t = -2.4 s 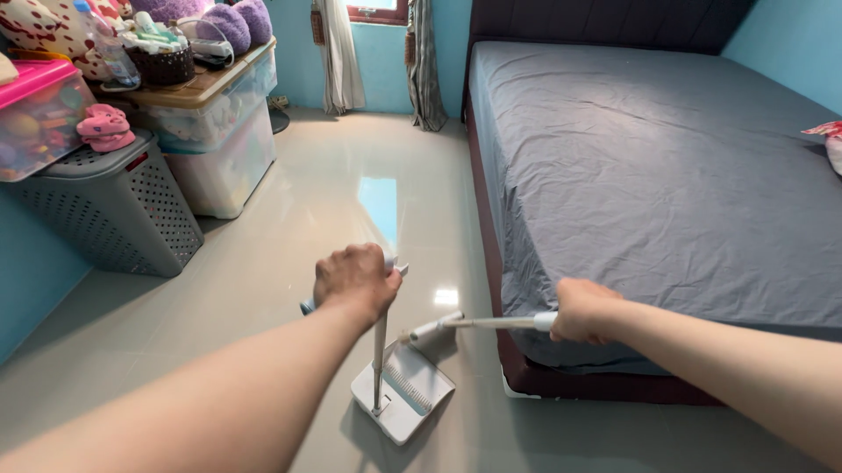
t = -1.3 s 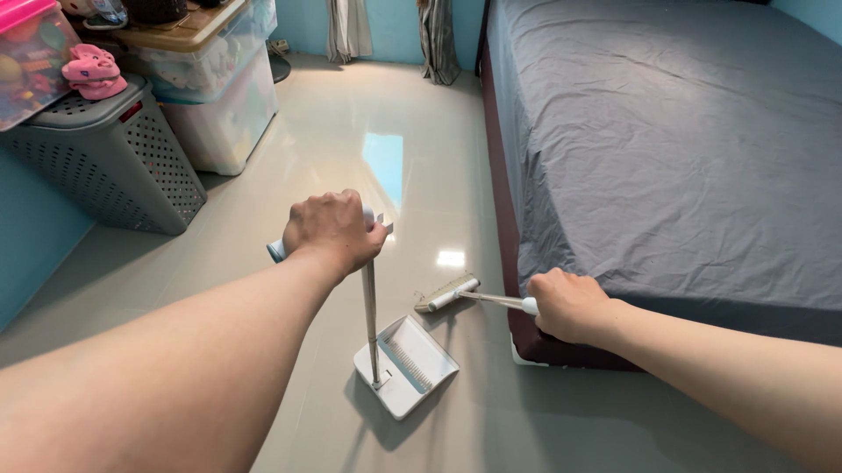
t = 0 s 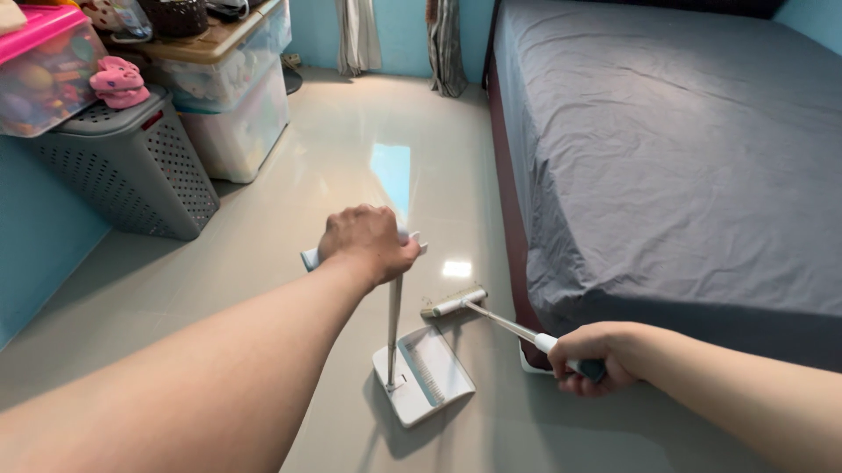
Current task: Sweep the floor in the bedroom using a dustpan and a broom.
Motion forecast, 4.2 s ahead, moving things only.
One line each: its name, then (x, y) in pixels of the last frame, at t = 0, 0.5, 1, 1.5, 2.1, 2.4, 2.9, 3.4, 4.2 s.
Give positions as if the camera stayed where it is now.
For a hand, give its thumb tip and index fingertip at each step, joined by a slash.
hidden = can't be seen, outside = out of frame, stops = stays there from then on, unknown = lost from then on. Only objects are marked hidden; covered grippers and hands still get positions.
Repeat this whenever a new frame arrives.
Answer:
white long-handled dustpan: (420, 374) (406, 352) (363, 306) (337, 299) (342, 299) (331, 293) (341, 296) (329, 289) (321, 279)
white broom with metal handle: (513, 327) (520, 241) (502, 266) (490, 277) (481, 292) (461, 285) (500, 275) (507, 261) (471, 283)
left hand: (416, 241)/(380, 235) (382, 212)/(345, 206) (337, 191)/(314, 194) (346, 178)/(327, 182) (348, 180)/(324, 179) (346, 179)/(323, 179) (354, 180)/(335, 178) (313, 172)/(289, 169) (327, 182)/(302, 173)
right hand: (556, 372)/(560, 374) (575, 256)/(577, 243) (557, 289)/(558, 281) (554, 290)/(554, 293) (538, 290)/(539, 292) (490, 298)/(503, 293) (564, 264)/(571, 276) (572, 263)/(581, 264) (515, 298)/(531, 294)

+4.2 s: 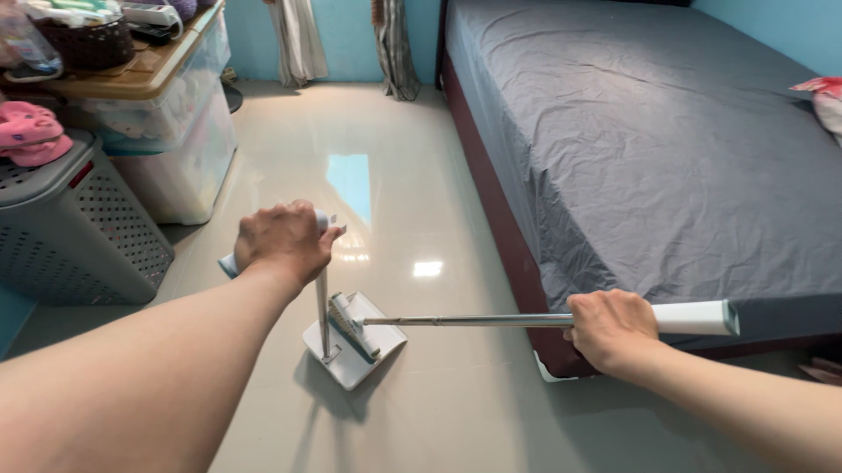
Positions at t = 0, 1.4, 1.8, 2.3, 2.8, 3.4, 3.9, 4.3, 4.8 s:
white broom with metal handle: (513, 321) (534, 323) (544, 332) (562, 335) (572, 330) (549, 327) (528, 323) (539, 310) (556, 306)
left hand: (339, 232)/(306, 225) (350, 244)/(317, 239) (352, 245)/(318, 239) (342, 238)/(309, 232) (339, 223)/(310, 220) (321, 208)/(293, 207) (334, 206)/(306, 205) (340, 208)/(310, 204) (348, 218)/(321, 216)
right hand: (567, 332)/(582, 325) (594, 336)/(601, 330) (602, 338)/(604, 340) (612, 326)/(614, 335) (621, 330)/(621, 340) (590, 334)/(583, 330) (600, 320)/(586, 316) (619, 300)/(596, 285) (638, 297)/(620, 285)

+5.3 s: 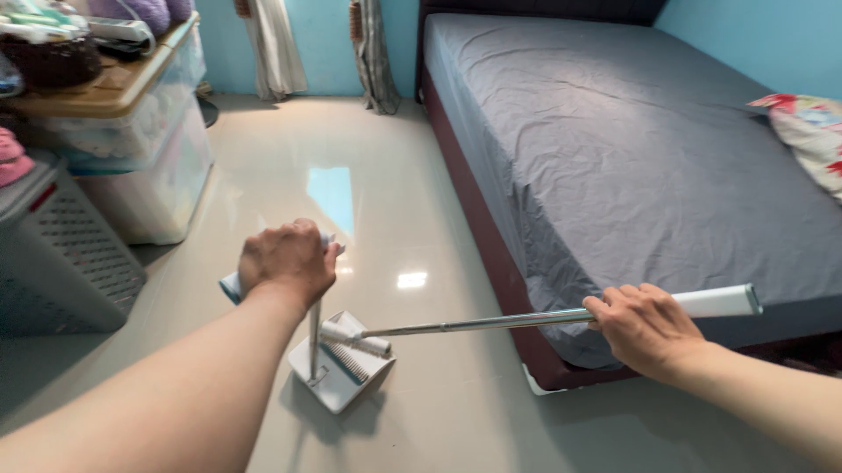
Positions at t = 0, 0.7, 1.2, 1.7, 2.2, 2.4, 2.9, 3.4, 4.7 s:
white long-handled dustpan: (338, 367) (331, 370) (327, 411) (287, 423) (370, 465) outside outside outside (280, 427)
white broom with metal handle: (526, 319) (503, 330) (494, 377) (513, 408) (591, 396) (614, 391) (628, 406) (623, 400) (453, 359)
left hand: (332, 249)/(300, 243) (343, 291)/(315, 292) (349, 330)/(322, 326) (265, 313)/(222, 311) (357, 309)/(316, 310) (433, 324)/(393, 313) (493, 318)/(454, 309) (438, 354)/(416, 358) (248, 261)/(227, 266)
right hand: (596, 322)/(595, 311) (541, 329)/(536, 324) (527, 378)/(529, 380) (564, 426)/(568, 421) (647, 420)/(645, 420) (660, 404)/(654, 400) (666, 414)/(667, 421) (657, 406)/(673, 400) (495, 355)/(501, 360)

